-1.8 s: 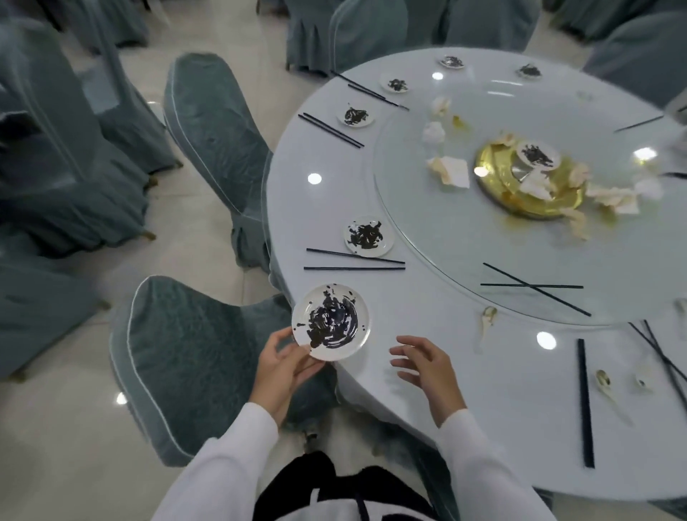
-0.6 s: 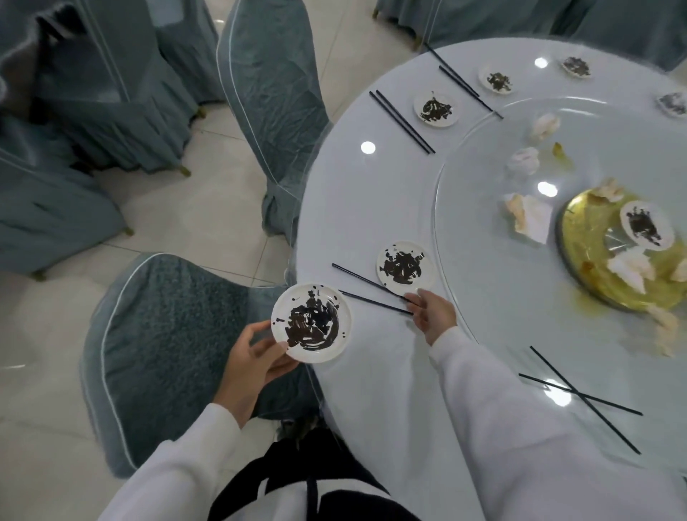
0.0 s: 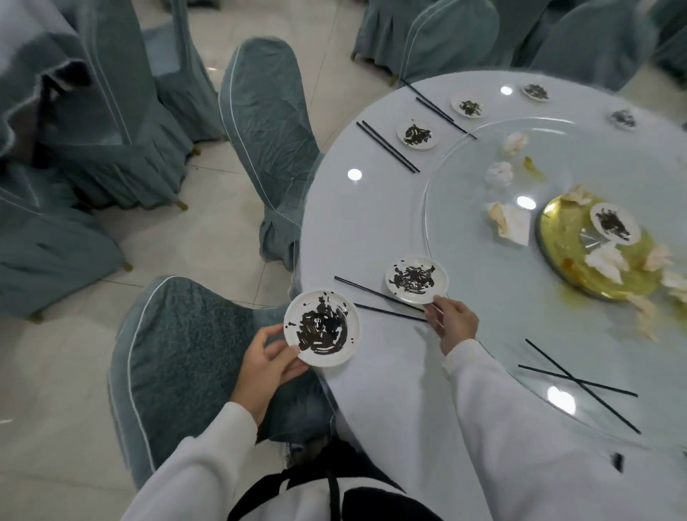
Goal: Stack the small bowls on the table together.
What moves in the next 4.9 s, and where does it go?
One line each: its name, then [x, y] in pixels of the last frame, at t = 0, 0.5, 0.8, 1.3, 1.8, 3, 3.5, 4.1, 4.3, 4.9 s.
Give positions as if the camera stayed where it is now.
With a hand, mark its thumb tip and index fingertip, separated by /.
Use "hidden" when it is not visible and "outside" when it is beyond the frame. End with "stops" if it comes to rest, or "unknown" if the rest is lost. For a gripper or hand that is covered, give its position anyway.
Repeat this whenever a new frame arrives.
small white dish with dark sauce swirl: [322, 329] [357, 351] [358, 369] hidden hidden hidden hidden hidden hidden hidden
small white dish with dark sauce splatter: [416, 280] [421, 326] [405, 366] [383, 377] [349, 380] [117, 302] [195, 217] [246, 213] [251, 195] [239, 73]
left hand: [298, 346]/[292, 329] [331, 365]/[324, 345] [342, 385]/[337, 362] [344, 401]/[340, 362] [310, 396]/[311, 366] [59, 301]/[72, 282] [153, 210]/[165, 198] [217, 195]/[228, 192] [227, 176]/[237, 175] [217, 55]/[225, 55]
right hand: [433, 300]/[439, 301] [446, 360]/[453, 355] [439, 396]/[445, 389] [423, 404]/[433, 390] [395, 394]/[404, 378] [142, 325]/[144, 318] [216, 236]/[221, 229] [255, 237]/[263, 236] [257, 217]/[264, 216] [247, 94]/[252, 91]

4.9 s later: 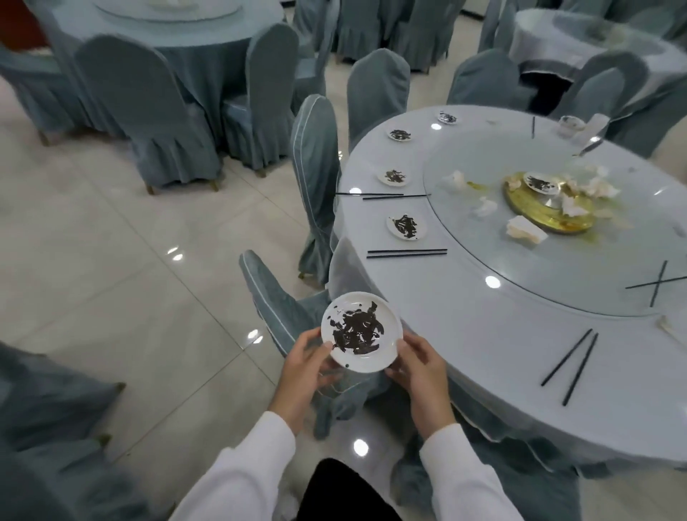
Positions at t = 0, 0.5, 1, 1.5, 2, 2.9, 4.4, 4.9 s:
small white dish with dark sauce splatter: [362, 332] [289, 252] [270, 188] [299, 181] [298, 152] [363, 153] [360, 129] hidden
small white dish with dark brown streaks: [406, 226] [406, 226] [406, 226] [406, 226] [406, 226] [406, 226] [376, 152] [358, 142]
left hand: [330, 342]/[331, 332] [258, 265]/[260, 256] [245, 188]/[248, 183] [278, 176]/[282, 170] [279, 151]/[286, 147] [348, 149]/[353, 148] [351, 127]/[363, 125] [339, 125]/[351, 125]
right hand: [399, 342]/[397, 335] [324, 254]/[322, 251] [294, 195]/[298, 195] [313, 197]/[317, 197] [317, 175]/[318, 174] [377, 210]/[378, 213] [377, 149]/[379, 151] [362, 144]/[366, 144]

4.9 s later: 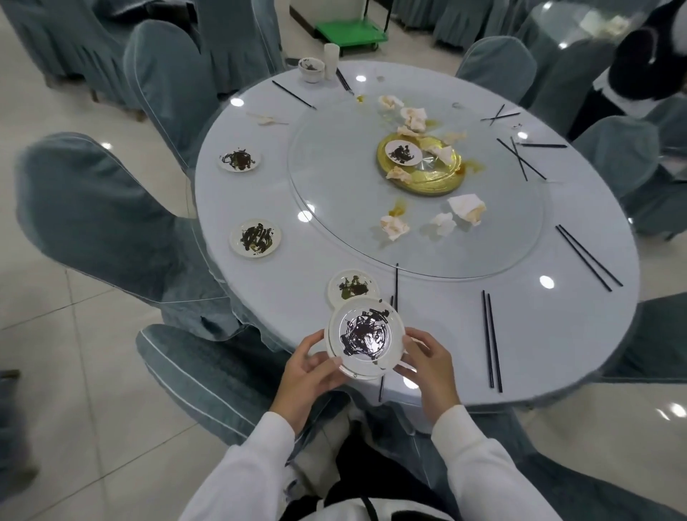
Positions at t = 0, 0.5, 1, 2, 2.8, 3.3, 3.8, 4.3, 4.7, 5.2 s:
small white dish with dark brown streaks: [365, 335] [370, 313] [325, 299] [318, 315] hidden hidden hidden hidden hidden hidden
small white dish with green and dark sauce: [353, 290] [353, 290] [353, 290] [365, 277] [355, 320] [336, 331] [263, 327] [163, 315] [79, 313] [108, 279]
left hand: [343, 360]/[332, 335] [348, 332]/[340, 309] [312, 318]/[300, 302] [309, 334]/[291, 317] [337, 348]/[325, 326] [313, 353]/[304, 334] [242, 347]/[229, 333] [114, 337]/[109, 322] [21, 340]/[21, 325] [63, 293]/[61, 279]
right hand: [406, 339]/[402, 331] [410, 315]/[411, 302] [396, 313]/[392, 310] [389, 292]/[392, 288] [390, 326]/[386, 318] [371, 333]/[375, 315] [315, 307]/[309, 299] [265, 326]/[261, 317] [229, 327]/[228, 320] [236, 290]/[236, 286]

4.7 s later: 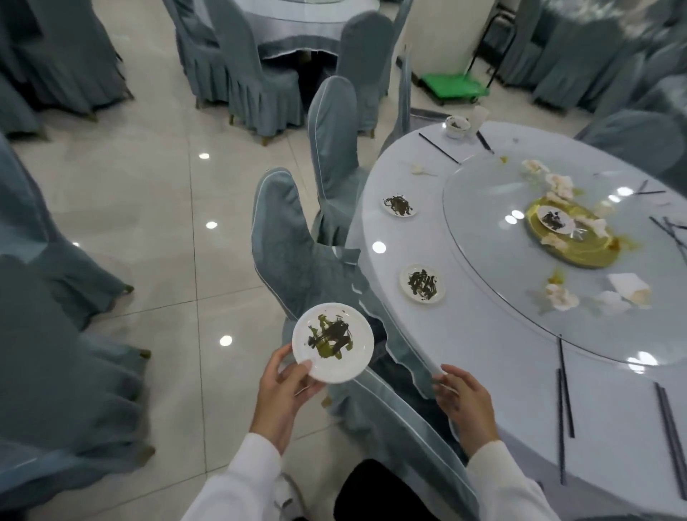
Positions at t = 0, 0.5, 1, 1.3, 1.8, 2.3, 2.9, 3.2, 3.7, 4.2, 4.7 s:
small white dish with green and dark sauce: [333, 342] [345, 307] [359, 276] [354, 272] [324, 239] [244, 205] hidden hidden hidden hidden hidden
small white dish with dark sauce stripes: [422, 285] [422, 285] [422, 285] [423, 285] [410, 269] [294, 218] [223, 175] [220, 140] [270, 132] [316, 115] [334, 116]
left hand: [311, 362]/[303, 346] [326, 321]/[318, 307] [343, 278]/[332, 271] [336, 276]/[329, 269] [304, 248]/[305, 237] [230, 215]/[229, 200] [186, 162]/[188, 157] [191, 124]/[191, 120] [248, 118]/[253, 112] [300, 104]/[308, 99] [321, 106]/[329, 101]
right hand: [445, 380]/[440, 371] [437, 340]/[432, 335] [431, 307]/[428, 310] [430, 300]/[429, 303] [409, 286]/[419, 287] [310, 219]/[313, 216] [246, 168]/[246, 169] [242, 130]/[242, 132] [289, 128]/[291, 125] [333, 140]/[334, 138] [343, 154]/[346, 154]

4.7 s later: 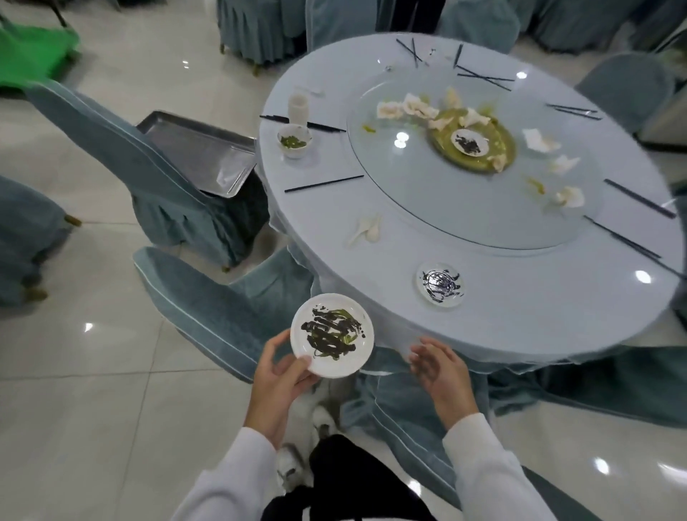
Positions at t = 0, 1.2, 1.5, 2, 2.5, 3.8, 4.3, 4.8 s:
small white dish with dark sauce stripes: [333, 335] [372, 255] [366, 255] [363, 252] hidden hidden hidden hidden
small white dish with dark sauce squiggles: [441, 285] [442, 280] [446, 268] [391, 248] [361, 261] [382, 190] [375, 166] [373, 165]
left hand: [310, 358]/[297, 334] [357, 267]/[346, 247] [350, 268]/[340, 248] [349, 263]/[339, 243] [337, 272]/[328, 250] [365, 197]/[359, 181] [361, 172]/[354, 157] [364, 167]/[350, 160]
right hand: [424, 348]/[420, 342] [449, 299]/[448, 305] [454, 290]/[461, 290] [422, 257]/[424, 254] [399, 258]/[397, 249] [446, 195]/[441, 192] [463, 164]/[460, 169] [466, 150]/[463, 156]

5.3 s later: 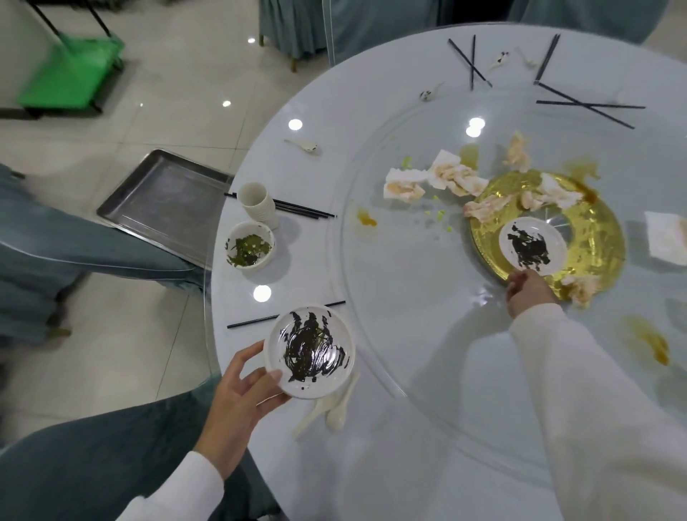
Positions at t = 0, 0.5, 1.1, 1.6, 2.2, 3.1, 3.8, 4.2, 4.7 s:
small white dish with dark sauce squiggles: [309, 351] [299, 357] [307, 382] [251, 498] hidden hidden hidden hidden hidden
small white dish with dark sauce blotch: [532, 246] [526, 246] [451, 330] [318, 450] outside outside outside outside outside
left hand: [282, 374]/[270, 345] [273, 381]/[260, 353] [279, 404]/[268, 372] outside/[214, 481] outside outside outside outside outside
right hand: [519, 271]/[522, 274] [515, 272]/[525, 270] [466, 383]/[458, 388] [349, 513]/outside outside outside outside outside outside

